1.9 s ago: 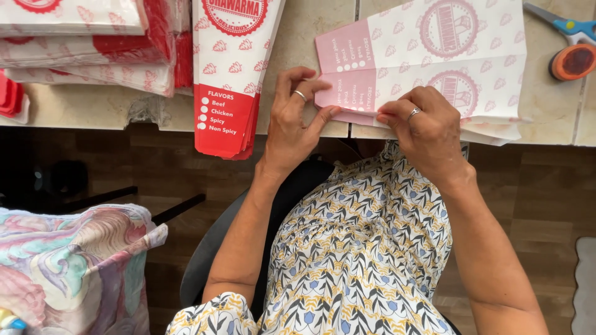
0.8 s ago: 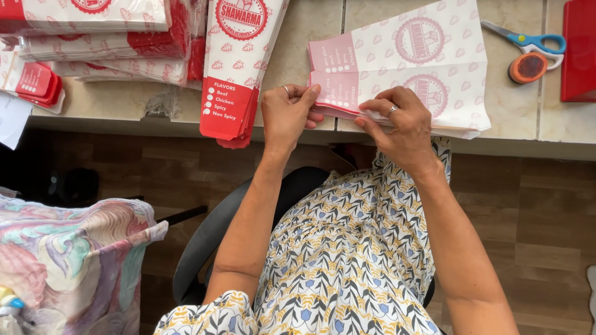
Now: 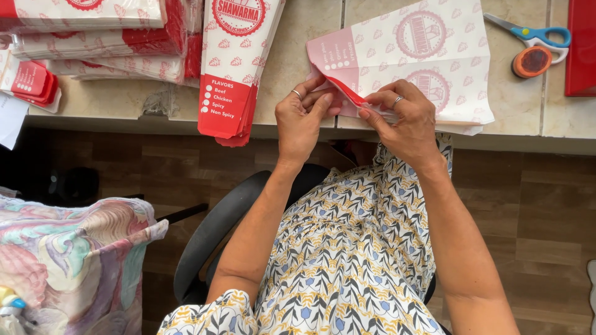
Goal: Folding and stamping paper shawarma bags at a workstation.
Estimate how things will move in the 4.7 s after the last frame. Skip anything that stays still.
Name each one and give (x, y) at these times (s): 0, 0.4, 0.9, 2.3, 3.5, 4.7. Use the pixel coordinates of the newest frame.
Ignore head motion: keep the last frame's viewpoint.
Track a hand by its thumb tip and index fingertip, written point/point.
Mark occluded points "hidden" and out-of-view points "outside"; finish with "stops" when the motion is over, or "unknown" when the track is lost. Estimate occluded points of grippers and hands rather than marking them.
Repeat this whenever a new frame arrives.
printed shawarma bag sheets: (405, 65) (406, 65) (406, 64) (406, 64) (407, 65) (447, 26)
left hand: (330, 93)/(323, 77) (335, 94)/(324, 81) (327, 105)/(319, 87) (338, 100)/(321, 86) (339, 95)/(323, 86) (334, 98)/(320, 91)
right hand: (360, 107)/(366, 102) (359, 107)/(367, 101) (364, 100)/(367, 102) (366, 95)/(369, 99) (358, 100)/(369, 101) (481, 59)/(472, 71)

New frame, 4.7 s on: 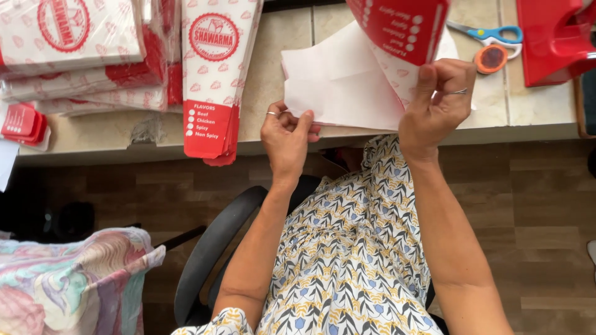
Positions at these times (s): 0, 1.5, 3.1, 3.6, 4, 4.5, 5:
printed shawarma bag sheets: (402, 37) (374, 79) stops
plain white paper sheet: (340, 86) (141, 192) hidden hidden hidden hidden hidden
left hand: (309, 112)/(296, 106) (136, 97)/(141, 86) (283, 115)/(275, 112) (284, 119)/(273, 113) (274, 121)/(269, 113) (272, 125)/(272, 115) (273, 121)/(275, 114)
right hand: (431, 65)/(427, 76) (321, 164)/(362, 71) unknown

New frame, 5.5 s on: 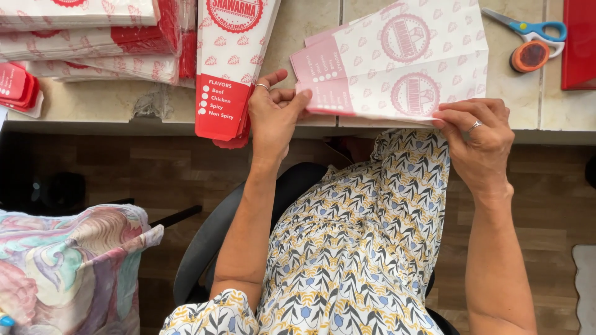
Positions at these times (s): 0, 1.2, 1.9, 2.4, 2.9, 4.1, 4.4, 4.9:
printed shawarma bag sheets: (398, 67) (436, 44) (447, 51) (438, 52) (450, 57) (410, 49) (413, 53) (420, 54)
left hand: (305, 91)/(287, 76) (330, 71)/(327, 57) (339, 72)/(332, 55) (342, 67)/(332, 54) (342, 65)/(336, 54) (336, 68)/(330, 60) (338, 71)/(335, 58) (334, 68)/(300, 36)
right hand: (435, 114)/(437, 115) (501, 68)/(526, 74) (504, 67)/(519, 71) (499, 67)/(515, 53) (519, 62)/(540, 62) (489, 92)/(493, 96) (483, 94)/(494, 98) (484, 96)/(496, 98)

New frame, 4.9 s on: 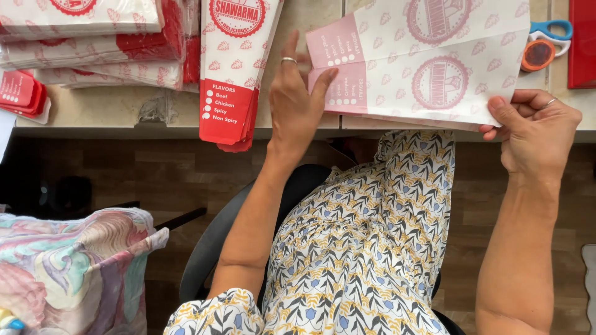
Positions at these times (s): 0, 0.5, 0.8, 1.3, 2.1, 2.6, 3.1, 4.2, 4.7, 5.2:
printed shawarma bag sheets: (424, 54) (419, 57) (418, 58) (414, 59) (409, 60) (408, 58) stops
left hand: (338, 70)/(303, 39) (342, 96)/(351, 99) (341, 94)/(347, 99) (338, 95)/(344, 103) (346, 104)/(345, 105) (324, 111)/(325, 94) (329, 109)/(323, 102) (327, 95)/(322, 99) stops
right hand: (490, 95)/(502, 98) (492, 95)/(509, 98) (490, 97)/(508, 98) (490, 94)/(504, 98) (362, 106)/(368, 110) (363, 106)/(365, 112) (360, 105)/(363, 109) (368, 104)/(374, 100) stops

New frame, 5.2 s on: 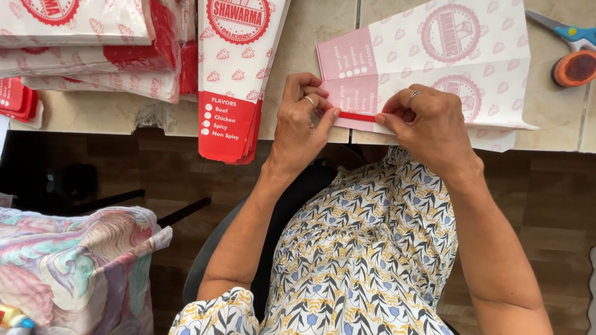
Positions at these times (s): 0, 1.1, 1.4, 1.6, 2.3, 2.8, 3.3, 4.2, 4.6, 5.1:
left hand: (337, 107)/(328, 113) (361, 145)/(383, 122) (376, 155)/(385, 118) (378, 156)/(385, 120) (379, 158)/(386, 121) (372, 166)/(401, 120) (364, 130)/(432, 124) (359, 129)/(432, 124) (353, 128)/(432, 124) (350, 129)/(425, 121)
right hand: (381, 117)/(386, 114) (408, 118)/(417, 116) (404, 119)/(416, 116) (407, 119)/(422, 117) (434, 123)/(444, 119) (435, 123)/(445, 118) (463, 128)/(474, 124) (482, 126)/(501, 126) (504, 124)/(513, 122) (500, 124)/(509, 123)

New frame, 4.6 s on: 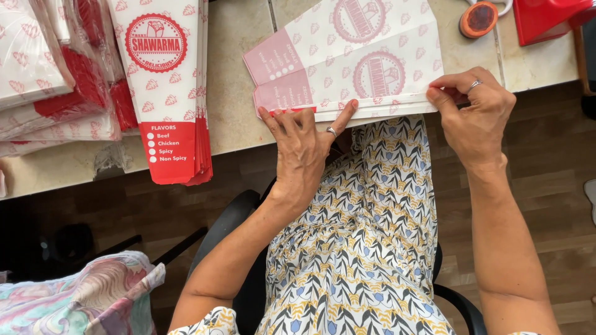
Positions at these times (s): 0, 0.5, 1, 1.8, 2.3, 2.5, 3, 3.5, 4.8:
printed shawarma bag sheets: (352, 54) (346, 56) (343, 54) (340, 54) (344, 54) (342, 53) (336, 54) (331, 53) (345, 56)
round orange cap: (479, 20) (479, 20) (479, 20) (379, 91) (366, 108) (436, 98) (357, 105) (317, 109) (257, 105)
left hand: (293, 123)/(358, 102) (292, 125)/(352, 101) (285, 123)/(348, 102) (291, 127)/(348, 102) (297, 128)/(349, 102) (287, 129)/(346, 101) (304, 129)/(309, 105) (319, 134)/(289, 99) (265, 108)/(255, 99)
right hand: (429, 87)/(434, 83) (424, 87)/(430, 85) (421, 93)/(430, 87) (377, 96)/(378, 78) (364, 111)/(364, 99) (428, 99)/(434, 88) (348, 116)/(348, 95) (310, 122)/(316, 84) (350, 117)/(353, 104)

